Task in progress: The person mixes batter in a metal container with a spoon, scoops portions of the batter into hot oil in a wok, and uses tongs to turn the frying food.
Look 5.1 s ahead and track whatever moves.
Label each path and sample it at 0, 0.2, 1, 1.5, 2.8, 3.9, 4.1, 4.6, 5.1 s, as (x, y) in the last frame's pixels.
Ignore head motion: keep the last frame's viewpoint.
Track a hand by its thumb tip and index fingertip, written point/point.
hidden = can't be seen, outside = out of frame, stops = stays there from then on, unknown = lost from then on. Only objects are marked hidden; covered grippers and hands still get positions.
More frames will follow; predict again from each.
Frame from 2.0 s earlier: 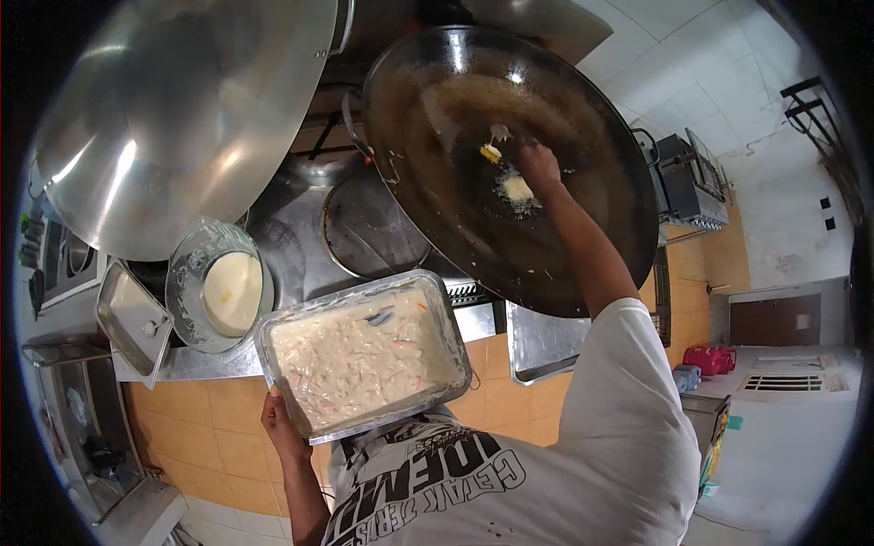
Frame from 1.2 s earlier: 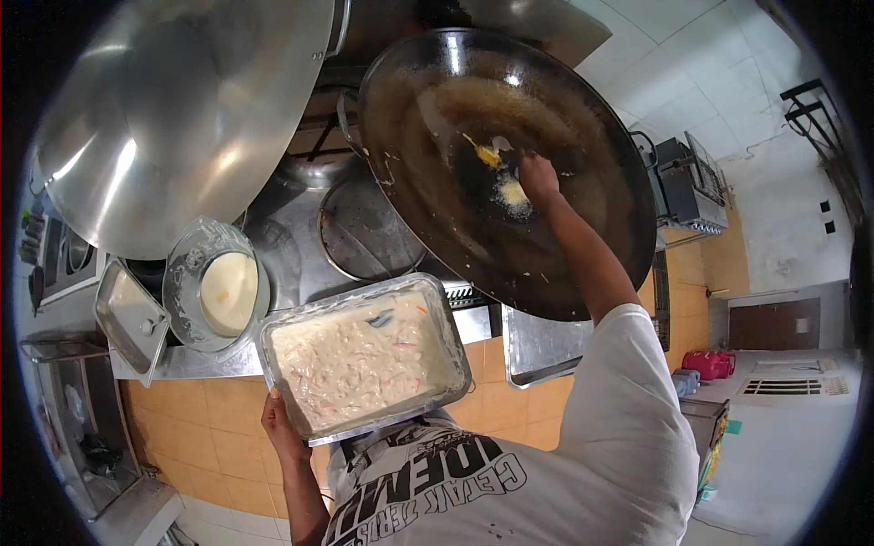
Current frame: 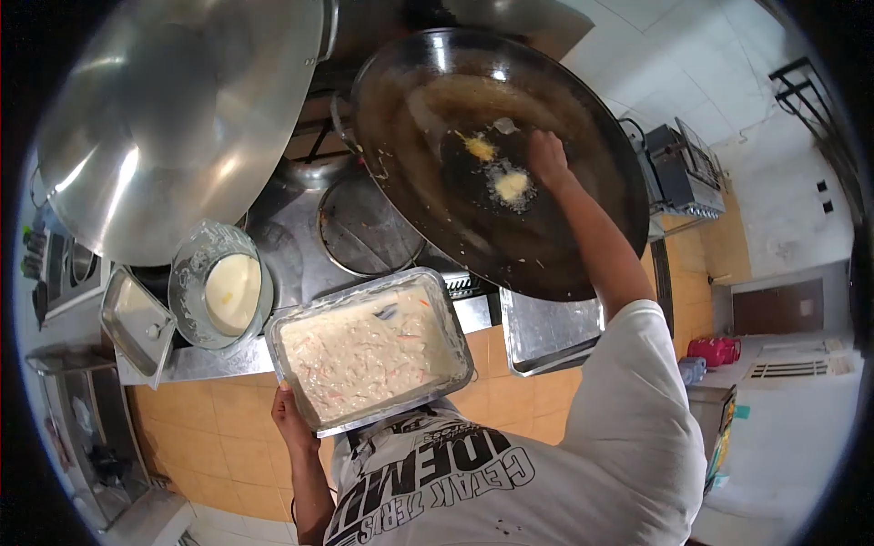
rectangular metal container of batter: (369, 351) (373, 356) (376, 361) (371, 359) (373, 356) (371, 362) (369, 364) (369, 369) (372, 379)
metal spoon: (518, 131) (555, 140) (428, 358) (356, 357) (422, 364) (361, 395) (357, 392) (345, 423) (374, 465)
left hand: (282, 386)/(300, 381) (285, 378)/(302, 375) (296, 352)/(310, 351) (294, 350)/(306, 348) (294, 349)/(306, 346) (300, 349)/(311, 352) (297, 350)/(308, 354) (258, 370)/(278, 368) (247, 387)/(271, 378)
right hand: (531, 146)/(532, 148) (584, 164)/(580, 161) (465, 396)/(464, 378) (374, 385)/(366, 362) (451, 402)/(451, 383) (378, 404)/(369, 394) (372, 398)/(364, 391) (381, 431)/(365, 419) (482, 447)/(487, 408)

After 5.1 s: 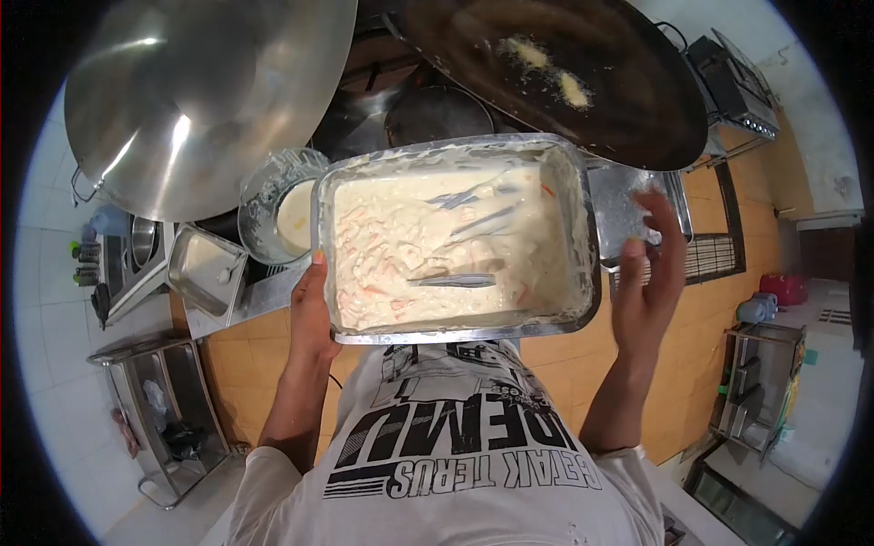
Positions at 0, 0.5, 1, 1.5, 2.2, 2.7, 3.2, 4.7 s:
rectangular metal container of batter: (453, 239) (467, 254) (488, 231) (529, 189) (617, 70) (609, 14) outside outside
metal spoon: (448, 280) (448, 280) (480, 280) (536, 249) (695, 56) (639, 2) outside outside
left hand: (318, 257)/(345, 253) (346, 233)/(382, 234) (355, 206)/(399, 204) (374, 136)/(434, 145) outside/(542, 27) outside outside outside
right hand: (582, 251)/(579, 212) (592, 261)/(565, 254) (522, 288)/(520, 272) (567, 259)/(576, 247) (727, 106)/(705, 79) (653, 17)/(636, 11) outside (632, 8)/(614, 2)

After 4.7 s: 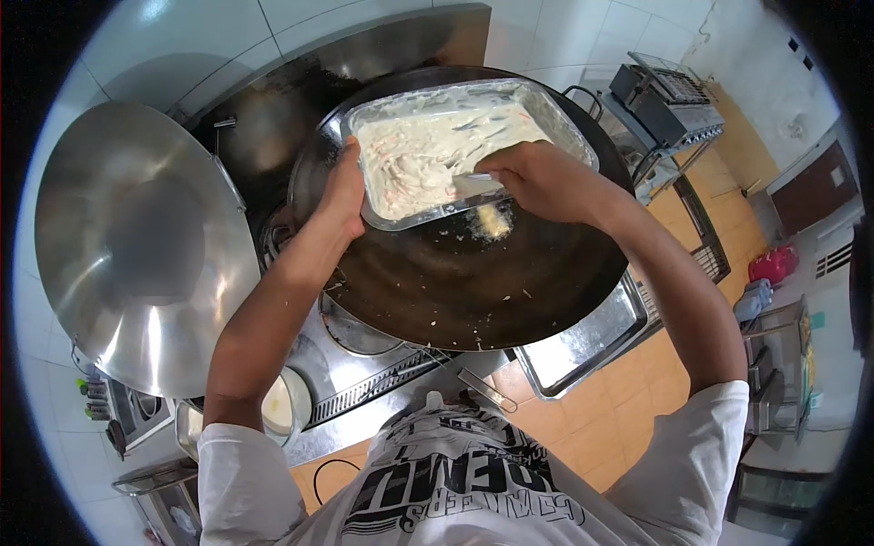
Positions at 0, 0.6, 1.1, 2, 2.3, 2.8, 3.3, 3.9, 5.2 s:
rectangular metal container of batter: (464, 147) (454, 146) (467, 137) (446, 140) (450, 142) (452, 149) (452, 149) (455, 147) (455, 154)
metal spoon: (467, 175) (475, 129) (525, 153) (483, 148) (495, 132) (480, 177) (475, 176) (466, 169) (481, 167)
left hand: (358, 141)/(390, 145) (359, 137)/(390, 141) (368, 119)/(403, 125) (356, 137)/(382, 140) (358, 138)/(384, 141) (366, 146)/(393, 148) stops
right hand: (503, 174)/(482, 170) (522, 127)/(504, 119) (558, 142)/(541, 141) (515, 145)/(501, 147) (526, 131)/(512, 123) (518, 173)/(495, 169) (506, 173)/(489, 172) (502, 171)/(484, 173) (514, 169)/(495, 161)

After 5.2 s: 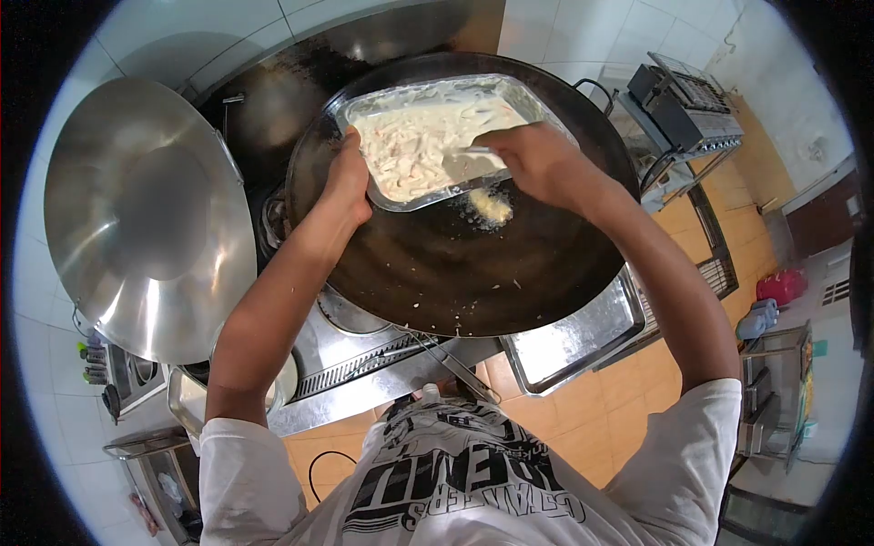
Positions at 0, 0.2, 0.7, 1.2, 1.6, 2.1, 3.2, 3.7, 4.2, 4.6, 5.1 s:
rectangular metal container of batter: (447, 138) (454, 139) (447, 137) (448, 137) (421, 127) (346, 87) (350, 120) (327, 146) (361, 165) (455, 190) (490, 190)
metal spoon: (464, 150) (448, 169) (457, 159) (455, 151) (475, 94) (453, 192) (460, 194) (466, 193) (592, 113) (576, 121) (553, 210)
left hand: (356, 131)/(385, 135) (358, 131)/(387, 136) (350, 133)/(376, 135) (351, 135)/(379, 138) (328, 128)/(354, 125) (266, 106)/(287, 101) (247, 143)/(272, 134) (213, 185)/(246, 166) (236, 213)/(274, 191) (322, 203)/(362, 195) (371, 191)/(409, 189)
right hand: (499, 154)/(480, 144) (484, 171)/(462, 166) (489, 165)/(472, 168) (490, 154)/(475, 156) (534, 105)/(515, 107) (485, 206)/(480, 202) (486, 204)/(486, 202) (492, 195)/(486, 189) (639, 131)/(626, 129) (634, 143)/(615, 125) (596, 222)/(574, 210)

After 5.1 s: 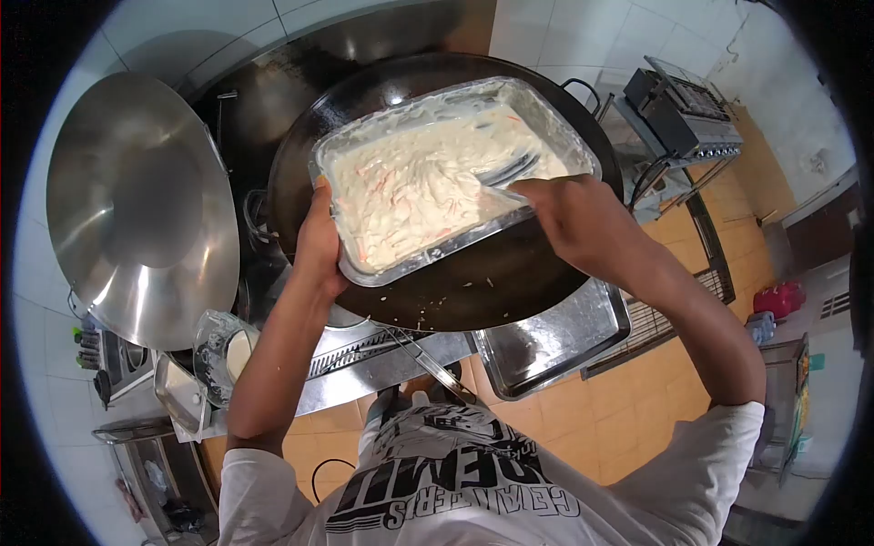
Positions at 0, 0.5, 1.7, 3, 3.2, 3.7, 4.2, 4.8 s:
rectangular metal container of batter: (445, 177) (435, 165) (455, 132) (408, 134) (399, 132) (404, 136) (400, 140) (395, 132)
metal spoon: (500, 192) (413, 188) (481, 55) (481, 80) (492, 44) (496, 109) (457, 143) (458, 101)
left hand: (326, 178)/(368, 178) (328, 168)/(370, 162) (341, 126)/(380, 126) (300, 147)/(333, 137) stops
right hand: (547, 205)/(524, 193) (449, 189)/(431, 184) (540, 67)/(516, 70) (521, 84)/(502, 87) (541, 51)/(522, 56) (528, 113)/(515, 107) (485, 138)/(473, 146) (493, 100)/(479, 104)

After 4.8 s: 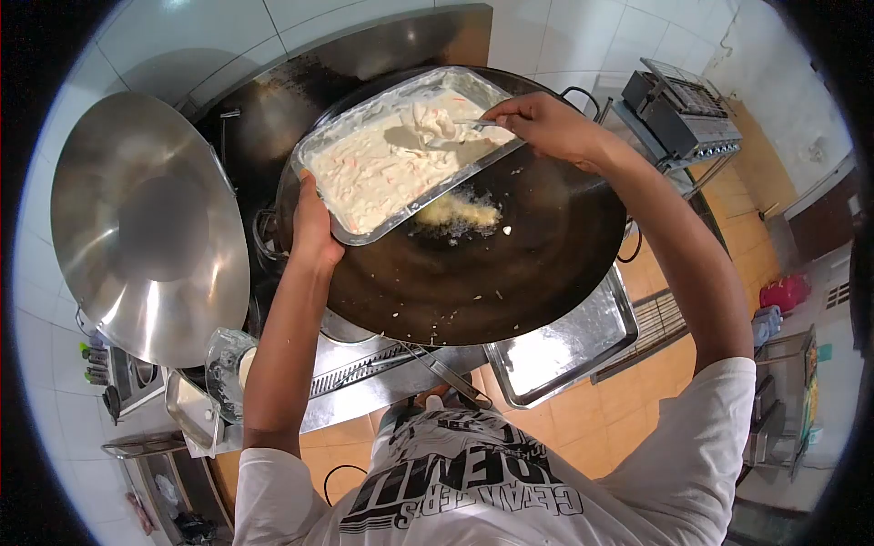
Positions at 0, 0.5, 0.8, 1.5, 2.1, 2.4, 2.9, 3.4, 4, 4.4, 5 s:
rectangular metal container of batter: (402, 153) (400, 143) (398, 143) (394, 144) (347, 163) (285, 269) (289, 463) (355, 442) (351, 405) (357, 400) (359, 393)
metal spoon: (464, 123) (451, 116) (449, 116) (453, 114) (427, 110) (383, 167) (404, 427) stops
empty shiny metal tray: (563, 344) (563, 344) (563, 344) (563, 344) (563, 344) (563, 344) (563, 344) (563, 344) (563, 344) (554, 336) (568, 391)
right hand: (498, 121)/(484, 124) (480, 111)/(469, 116) (480, 114)/(469, 120) (481, 113)/(471, 119) (454, 114)/(445, 118) (384, 231)/(366, 210) (372, 485)/(360, 462) (449, 409)/(449, 398) (585, 373)/(605, 372) (581, 365)/(567, 356) (599, 427)/(590, 413)

